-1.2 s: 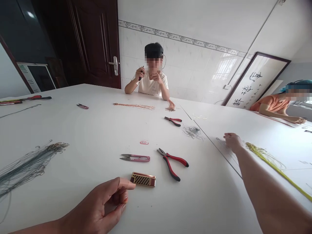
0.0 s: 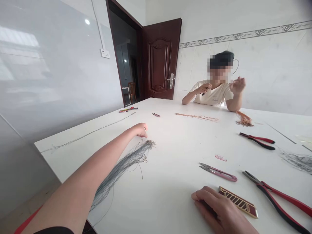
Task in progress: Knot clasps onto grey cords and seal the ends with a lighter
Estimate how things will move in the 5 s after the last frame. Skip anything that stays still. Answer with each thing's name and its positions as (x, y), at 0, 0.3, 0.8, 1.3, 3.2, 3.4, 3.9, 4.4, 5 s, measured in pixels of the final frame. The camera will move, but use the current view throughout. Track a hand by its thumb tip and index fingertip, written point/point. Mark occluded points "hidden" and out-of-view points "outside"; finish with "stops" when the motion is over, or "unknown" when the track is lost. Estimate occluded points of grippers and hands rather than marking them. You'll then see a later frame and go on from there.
grey cord with clasp: hidden (147, 139) (152, 123) hidden (307, 165) (239, 188) (237, 186) (238, 189) (237, 189)
left hand: (149, 133)/(147, 132) (152, 133)/(151, 132) (166, 96)/(164, 93) outside (290, 169)/(294, 125) (266, 160)/(280, 124) (260, 158)/(276, 130) (272, 153)/(251, 129) (268, 150)/(248, 132)
right hand: (198, 200)/(194, 206) (199, 199)/(194, 205) (200, 200)/(195, 205) (202, 198)/(194, 190) outside (290, 153)/(285, 144) (284, 155)/(292, 140) (285, 153)/(295, 133) (283, 159)/(299, 135)

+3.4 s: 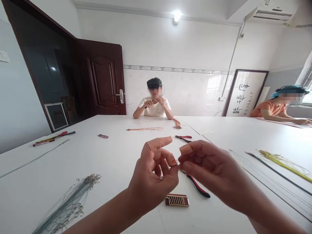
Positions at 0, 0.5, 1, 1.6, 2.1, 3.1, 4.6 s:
grey cord with clasp: (160, 213) (164, 207) (165, 209) (165, 209) (165, 210) outside outside
left hand: (177, 170)/(173, 143) (177, 167)/(176, 145) (180, 162)/(168, 145) (178, 159)/(168, 147) (179, 158)/(169, 146) (169, 201)/(160, 192) (176, 208)/(168, 197)
right hand: (182, 162)/(180, 155) (186, 160)/(186, 149) (185, 159)/(185, 144) (186, 164)/(186, 146) (186, 166)/(185, 152) (179, 209)/(178, 201) (179, 207)/(178, 199)

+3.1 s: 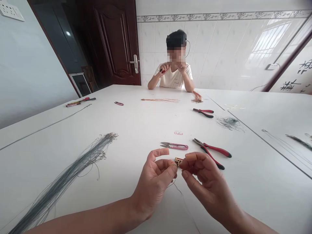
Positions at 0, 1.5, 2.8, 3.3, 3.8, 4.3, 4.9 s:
gold and dark red lighter: (179, 162) (179, 162) (185, 162) (193, 170) (191, 174) (194, 172) (194, 172)
grey cord with clasp: (178, 189) (182, 191) (173, 182) (175, 185) stops
left hand: (176, 163)/(168, 154) (182, 169)/(175, 159) (168, 156)/(162, 149) (169, 158)/(165, 150) (172, 160)/(166, 152) (172, 163)/(167, 155) (173, 164)/(168, 160)
right hand: (186, 170)/(186, 164) (185, 168)/(185, 162) (186, 166)/(178, 156) (190, 153)/(180, 159) (182, 170)/(181, 181) (189, 155)/(181, 174) (192, 152)/(177, 170)

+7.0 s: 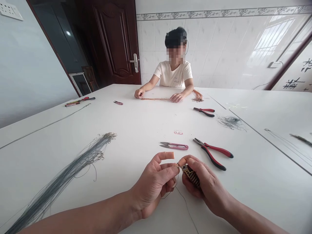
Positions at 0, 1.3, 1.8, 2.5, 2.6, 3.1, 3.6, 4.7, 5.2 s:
gold and dark red lighter: (192, 176) (191, 177) (194, 174) (199, 166) (201, 164) (200, 169) (195, 170) (186, 163) (184, 163)
grey cord with clasp: (180, 194) (185, 198) (185, 198) (184, 200) (185, 199) (184, 199) (181, 196) (179, 194) (179, 193)
left hand: (179, 165)/(173, 157) (182, 166)/(176, 158) (181, 167)/(175, 158) (181, 173)/(175, 161) (181, 173)/(175, 161) (182, 174)/(175, 160) (182, 175)/(175, 162) (177, 171)/(170, 158) (178, 170)/(171, 159)
right hand: (186, 157)/(183, 170) (186, 160)/(183, 169) (192, 155)/(184, 163) (186, 161)/(188, 155) (187, 160)/(188, 155) (185, 162)/(187, 157) (181, 168)/(183, 161) (184, 166)/(181, 158) (185, 166)/(180, 159)

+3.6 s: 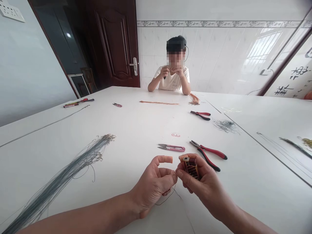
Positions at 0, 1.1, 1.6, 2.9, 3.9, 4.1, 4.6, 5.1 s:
gold and dark red lighter: (191, 169) (183, 164) (181, 164) (176, 160) stops
grey cord with clasp: (177, 194) (176, 193) (176, 192) (178, 194) (171, 190) stops
left hand: (179, 174)/(172, 163) (174, 171)/(168, 159) (175, 170)/(169, 160) (182, 176)/(175, 164) (172, 175)/(170, 162) (171, 174)/(168, 161) stops
right hand: (178, 168)/(180, 162) (181, 167)/(178, 159) (182, 167)/(177, 160) (180, 175)/(179, 172) (175, 177)/(173, 169) (176, 176)/(173, 170) (175, 172)/(173, 174) (174, 173)/(172, 173)

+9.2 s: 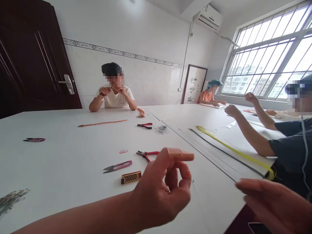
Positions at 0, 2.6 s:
grey cord with clasp: (194, 185) (193, 140)

